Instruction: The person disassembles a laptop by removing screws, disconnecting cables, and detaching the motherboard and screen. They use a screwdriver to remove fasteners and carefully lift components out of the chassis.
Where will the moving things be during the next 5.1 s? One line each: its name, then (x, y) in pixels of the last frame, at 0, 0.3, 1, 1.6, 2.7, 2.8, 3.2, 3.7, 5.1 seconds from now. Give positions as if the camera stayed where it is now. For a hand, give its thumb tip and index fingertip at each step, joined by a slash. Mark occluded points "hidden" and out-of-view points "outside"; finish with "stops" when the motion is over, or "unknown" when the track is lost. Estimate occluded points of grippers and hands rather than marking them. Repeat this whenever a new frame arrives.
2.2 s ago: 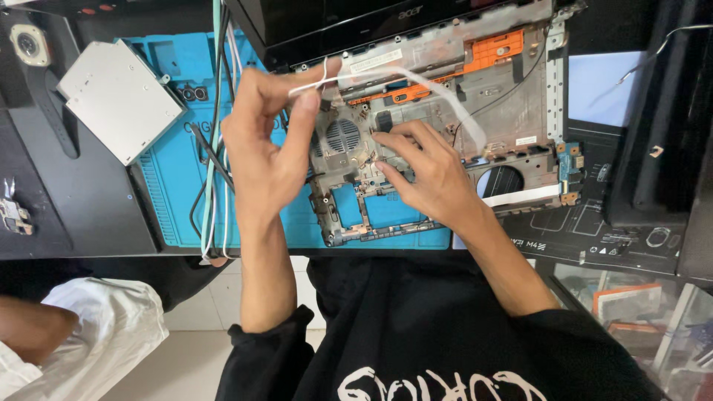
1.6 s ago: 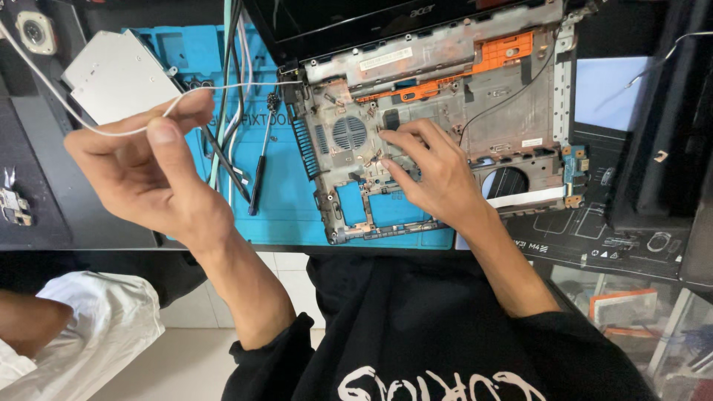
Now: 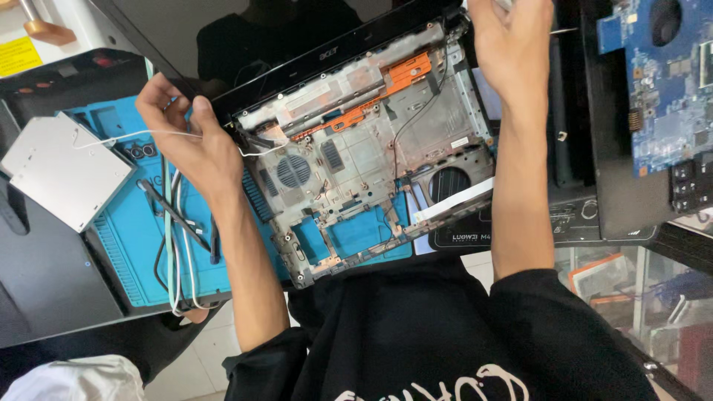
laptop LCD screen assembly: (273, 22) (274, 11) (236, 36) (280, 156) (232, 174) (214, 175) (96, 199) (114, 121) (243, 92)
laptop bottom chassis: (368, 156) (368, 156) (368, 156) (368, 156) (415, 154) (403, 163) (409, 155) (597, 87) outside
black Acer screen bezel: (273, 28) (274, 17) (241, 36) (281, 155) (232, 174) (214, 175) (95, 199) (110, 121) (240, 92)
thin white antenna cable: (184, 134) (179, 136) (144, 204) (192, 315) (160, 328) (143, 335) hidden hidden (170, 268)
left hand: (202, 103)/(173, 78) (201, 101)/(172, 78) (145, 143)/(96, 118) (181, 256)/(167, 222) (144, 298)/(146, 276) (124, 296)/(127, 280) (150, 285)/(154, 268) (231, 233)/(233, 219) (211, 243)/(208, 217)

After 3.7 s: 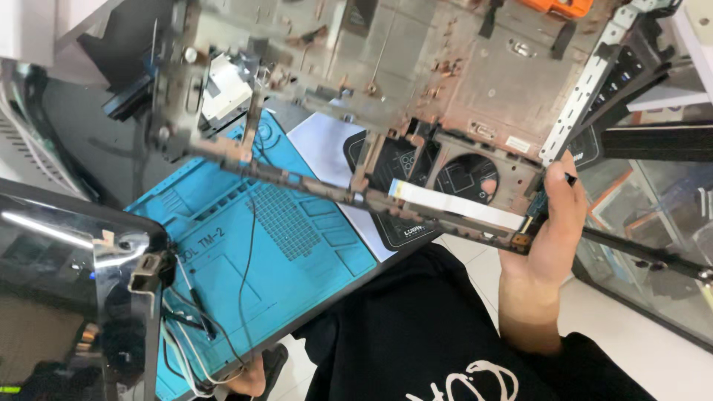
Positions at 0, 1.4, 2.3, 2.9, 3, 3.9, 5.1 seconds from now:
laptop LCD screen assembly: (56, 306) (146, 226) (192, 263) (253, 242) (251, 235) (238, 224) (234, 229)
laptop bottom chassis: (390, 84) (578, 71) (450, 105) stops
black Acer screen bezel: (56, 306) (147, 226) (185, 268) (243, 251) (241, 244) (226, 232) (225, 233)
thin white antenna cable: hidden outside outside (168, 367) (165, 357) (169, 338) (146, 355)
left hand: (211, 337)/(213, 321) (184, 362)/(179, 337) outside/(127, 370) (184, 336)/(176, 312) (181, 331)/(172, 309) (167, 310)/(150, 315) (150, 212)/(125, 199)
right hand: (556, 169)/(534, 145) (575, 146)/(566, 132) (443, 218)/(434, 233) (329, 201)/(318, 162) (327, 196)/(316, 157) (323, 175)/(304, 148) (209, 169)/(193, 141)

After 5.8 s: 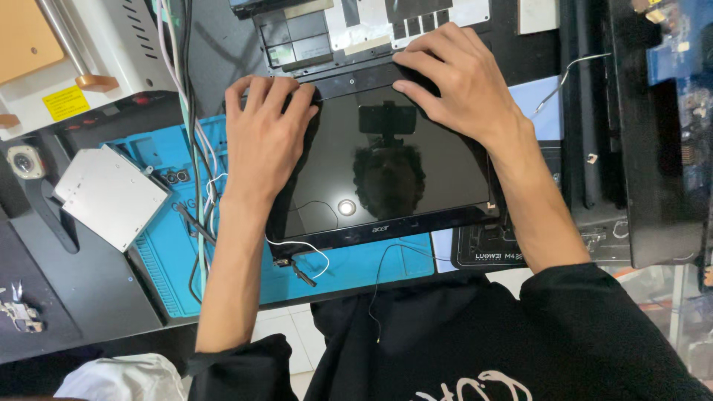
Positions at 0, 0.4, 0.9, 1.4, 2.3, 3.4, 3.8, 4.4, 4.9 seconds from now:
left hand: (311, 109)/(310, 84) (310, 108)/(329, 66) (321, 101)/(324, 64) (375, 246)/(388, 207) (397, 241)/(387, 219) (413, 250)/(393, 224) (442, 243)/(414, 221) (488, 212)/(467, 211) (501, 225)/(468, 213)
right hand: (399, 88)/(402, 60) (406, 84)/(401, 62) (408, 83)/(404, 62) (405, 84)/(402, 64) (410, 86)/(402, 67) (406, 87)/(404, 70) (413, 85)/(419, 60) (459, 68)/(476, 55) (466, 99)/(497, 62)

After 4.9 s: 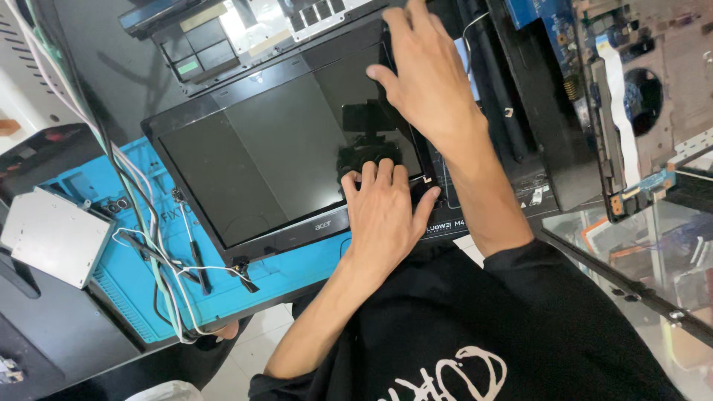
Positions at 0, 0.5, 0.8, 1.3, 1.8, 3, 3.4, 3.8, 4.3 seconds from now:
black Acer screen bezel: (290, 147) (294, 142) (294, 145) (285, 148) (291, 152) (293, 154) (305, 184) (312, 162) (319, 142)
left hand: (436, 191)/(403, 187) (403, 189)/(403, 179) (405, 217)/(404, 184) (417, 206)/(404, 180) (408, 204)/(403, 175) (165, 221)/(143, 204) (162, 246)/(169, 235) (170, 228)/(180, 213) (191, 201)/(200, 192)
right hand: (373, 73)/(390, 28) (413, 139)/(429, 125) (417, 138)/(436, 127) (414, 139)/(430, 130) (412, 97)/(413, 104) (439, 115)/(414, 101) (475, 151)/(446, 125) (455, 123)/(441, 117) (450, 83)/(434, 80)

